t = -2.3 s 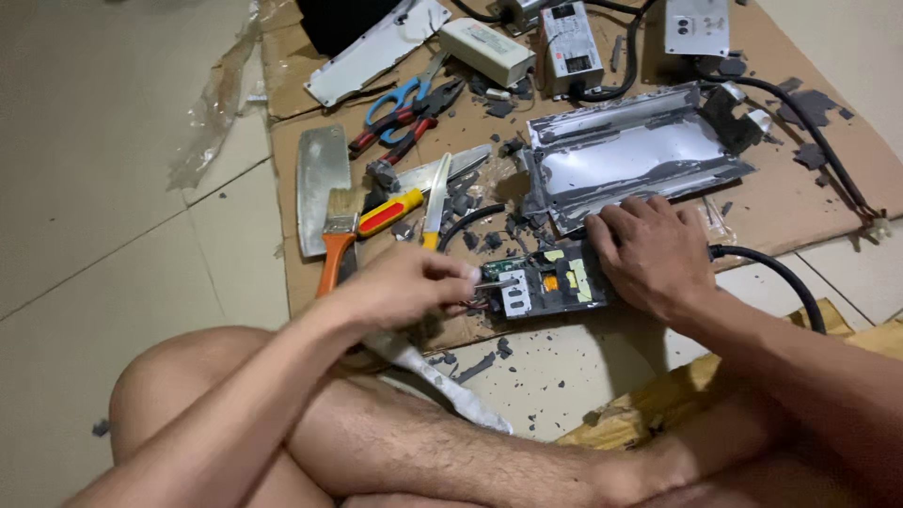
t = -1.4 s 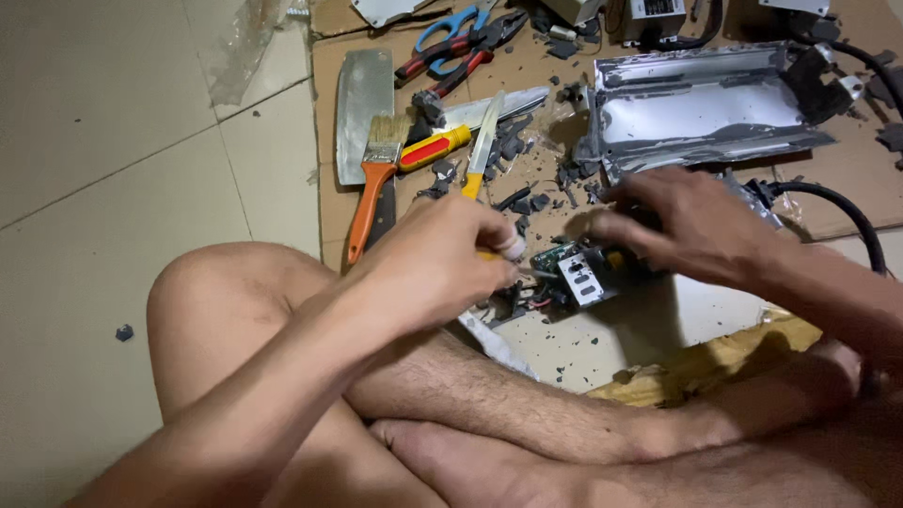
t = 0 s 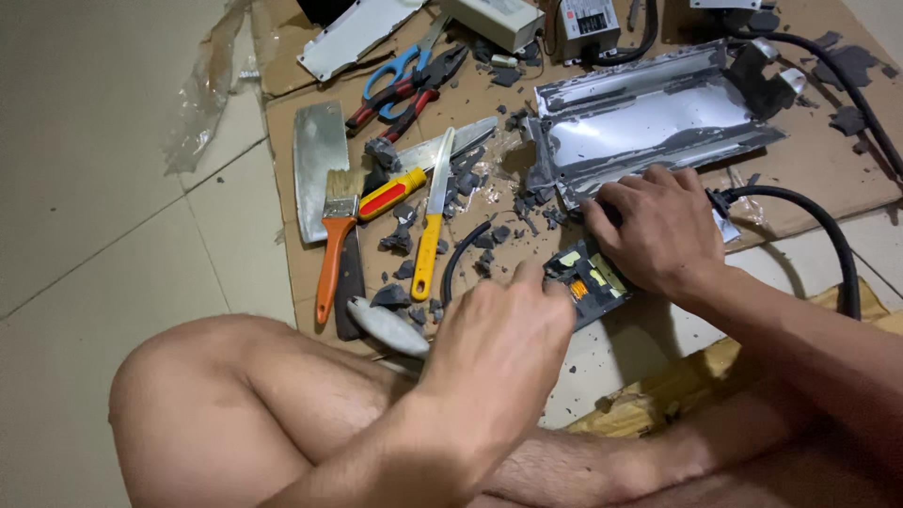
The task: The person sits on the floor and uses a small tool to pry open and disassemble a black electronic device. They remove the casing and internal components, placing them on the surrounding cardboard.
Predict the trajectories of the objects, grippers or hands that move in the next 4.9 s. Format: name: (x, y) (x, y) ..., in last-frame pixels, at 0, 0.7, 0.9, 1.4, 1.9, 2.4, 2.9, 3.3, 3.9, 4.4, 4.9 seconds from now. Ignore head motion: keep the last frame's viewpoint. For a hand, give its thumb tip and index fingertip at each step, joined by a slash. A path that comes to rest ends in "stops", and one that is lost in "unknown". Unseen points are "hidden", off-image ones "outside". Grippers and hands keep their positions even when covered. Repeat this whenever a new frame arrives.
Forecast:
black power supply module with exposed circuit board and cables: (610, 265) (606, 267) (609, 266) (605, 266) (605, 266) (605, 267) (604, 264) (606, 272) (607, 270) (604, 292) (611, 285)
small yellow-handled screwdriver: hidden hidden hidden (497, 299) (497, 334) (483, 282) (491, 298) (496, 309) (477, 332) (459, 353) (466, 349)
left hand: (525, 324)/(538, 328) (504, 299)/(502, 325) (555, 323)/(562, 333) (487, 293)/(480, 296) (515, 340)/(505, 340) (508, 296)/(485, 307) (595, 329)/(585, 329) (486, 304)/(484, 316) (501, 333)/(494, 338) (485, 340)/(467, 354) (482, 351)/(472, 345)
right hand: (583, 203)/(607, 216) (587, 204)/(610, 216) (586, 204)/(607, 212) (592, 202)/(603, 212) (587, 202)/(608, 214) (589, 202)/(609, 215) (589, 202)/(610, 221) (590, 201)/(608, 218) (591, 202)/(608, 214) (613, 321)/(589, 253) (601, 315)/(619, 266)

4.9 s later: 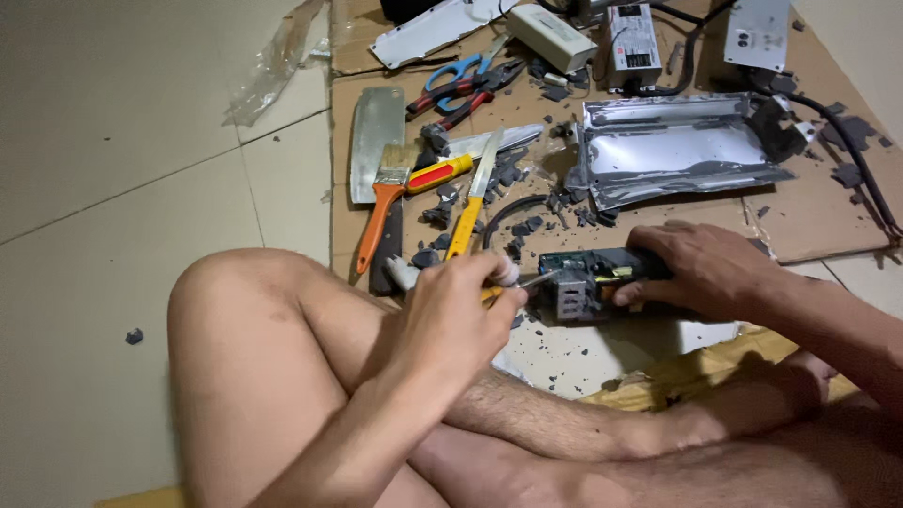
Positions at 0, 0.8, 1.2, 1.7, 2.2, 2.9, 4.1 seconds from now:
black power supply module with exposed circuit board and cables: (628, 277) (637, 281) (631, 295) (626, 291) (626, 290) (626, 280) (629, 282)
small yellow-handled screwdriver: (508, 289) (551, 255) (538, 277) (524, 303) (540, 307) (561, 314) hidden
left hand: (523, 291)/(512, 288) (545, 280)/(547, 279) (521, 304)/(541, 324) (516, 307)/(509, 310) (609, 345)/(609, 346) (553, 390)/(549, 327) (546, 296)/(545, 307)
right hand: (617, 299)/(637, 262) (607, 318)/(634, 272) (618, 324)/(630, 278) (616, 319)/(633, 279) (629, 314)/(634, 276) (609, 316)/(637, 270) (615, 315)/(631, 264)

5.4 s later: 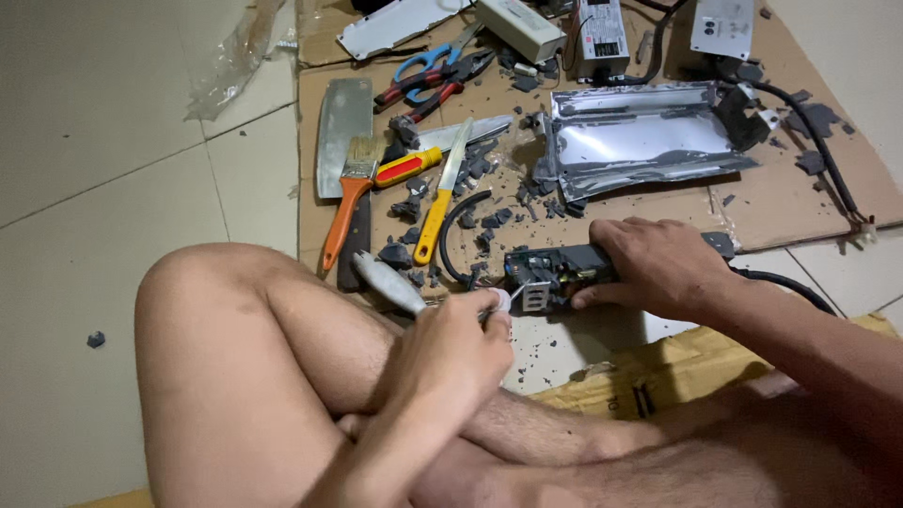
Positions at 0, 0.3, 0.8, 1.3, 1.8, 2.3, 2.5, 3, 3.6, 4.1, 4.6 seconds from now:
black power supply module with exposed circuit board and cables: (595, 268) (592, 271) (593, 279) (585, 282) (562, 206) (553, 213) (549, 214) (552, 207) (553, 238) (552, 246) (552, 225)
small yellow-handled screwdriver: (501, 305) (486, 288) hidden hidden hidden hidden hidden (479, 220) hidden hidden (460, 238)
left hand: (504, 319)/(502, 304) (468, 293)/(477, 287) (502, 296)/(499, 303) (539, 309)/(532, 320) (485, 213)/(489, 226) (478, 240)/(469, 237) (475, 266)/(467, 259) (481, 242)/(475, 229) (451, 249)/(464, 253) (466, 279)/(461, 270) (454, 258)/(464, 274)
right hand: (574, 306)/(610, 258) (580, 307)/(606, 259) (584, 312)/(604, 263) (589, 310)/(601, 267) (565, 234)/(576, 192) (532, 248)/(560, 211) (540, 246)/(566, 212) (528, 240)/(548, 181) (546, 269)/(560, 225) (549, 273)/(561, 232) (542, 263)/(562, 214)

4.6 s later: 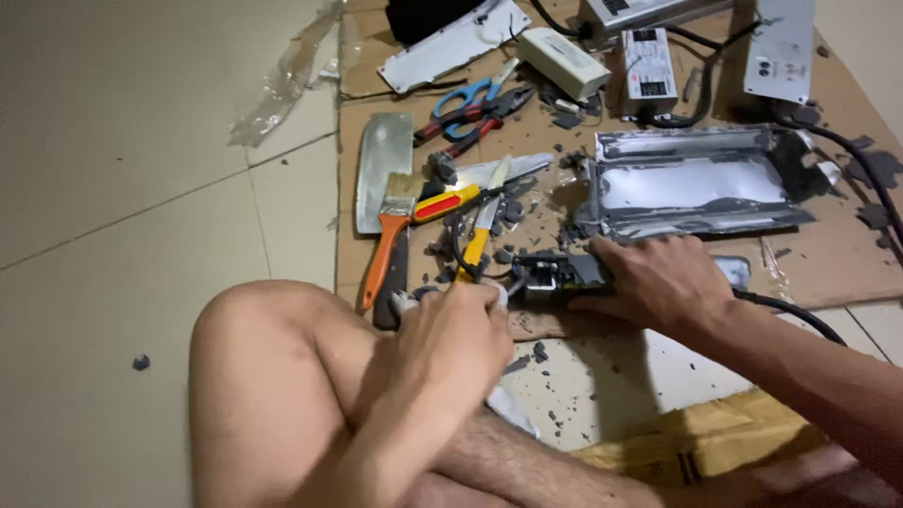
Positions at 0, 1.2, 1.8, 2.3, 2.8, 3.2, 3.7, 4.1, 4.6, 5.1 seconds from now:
black power supply module with exposed circuit board and cables: (595, 274) (602, 278) (613, 291) (611, 297) (613, 296) (613, 295) (622, 289) (621, 299) stops
small yellow-handled screwdriver: (505, 294) (497, 298) (503, 271) (505, 278) (508, 285) (509, 289) (535, 305) (543, 266) (500, 299) (501, 296)
left hand: (500, 316)/(508, 330) (502, 289)/(506, 300) (507, 279)/(513, 277) (534, 273)/(511, 255) (560, 268)/(551, 257) (504, 277)/(496, 279) (526, 294)/(516, 304) (542, 283)/(551, 275) (497, 287)/(486, 296) (500, 277)/(488, 293)
right hand: (584, 313)/(605, 262) (588, 312)/(603, 260) (601, 322)/(636, 293) (601, 331)/(634, 297) (602, 330)/(632, 293) (588, 327)/(635, 292) (597, 323)/(632, 283) (604, 336)/(632, 293) stops

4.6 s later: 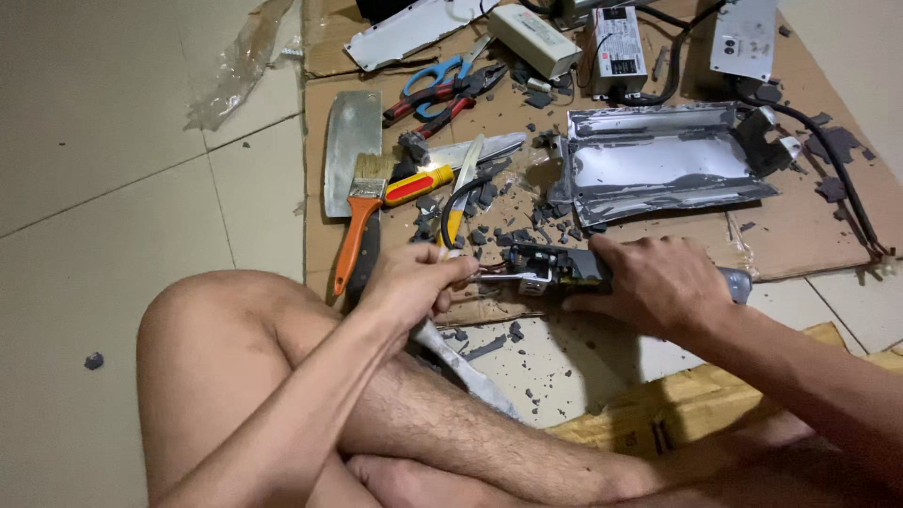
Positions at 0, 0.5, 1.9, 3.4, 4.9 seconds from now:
left hand: (471, 266)/(460, 276) (474, 256)/(462, 274) (478, 302)/(466, 290) (504, 278)/(501, 276) (497, 279)/(518, 256)
right hand: (573, 309)/(608, 273) (574, 312)/(606, 268) (605, 251)/(619, 286) (607, 240)/(622, 284) (611, 227)/(621, 274)

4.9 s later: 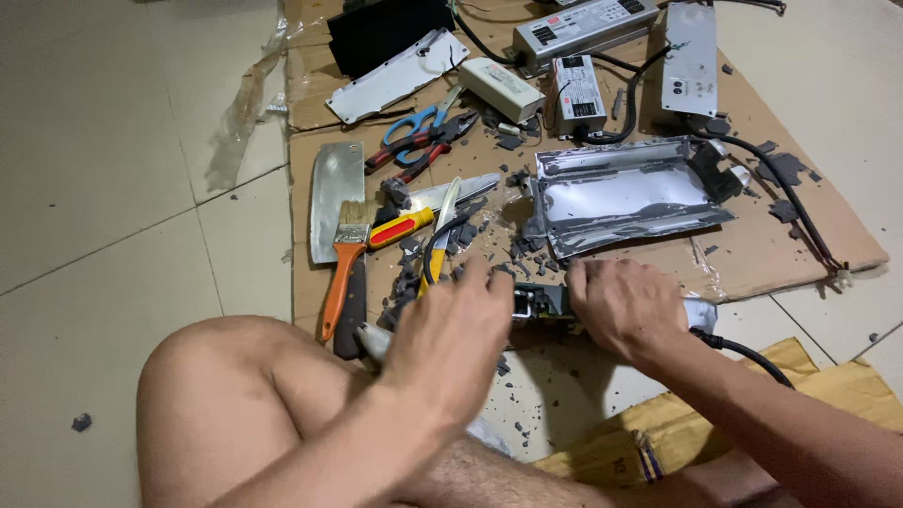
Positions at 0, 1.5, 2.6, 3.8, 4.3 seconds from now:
small yellow-handled screwdriver: hidden (485, 309) (458, 322) (475, 333) (482, 348)
left hand: (473, 322)/(491, 299) (467, 319)/(467, 288) (467, 336)/(447, 335) (473, 337)/(458, 360) (478, 353)/(451, 365)
right hand: (578, 264)/(593, 307) (570, 260)/(599, 295) (587, 288)/(600, 289) (596, 291)/(614, 299) (574, 279)/(597, 298)

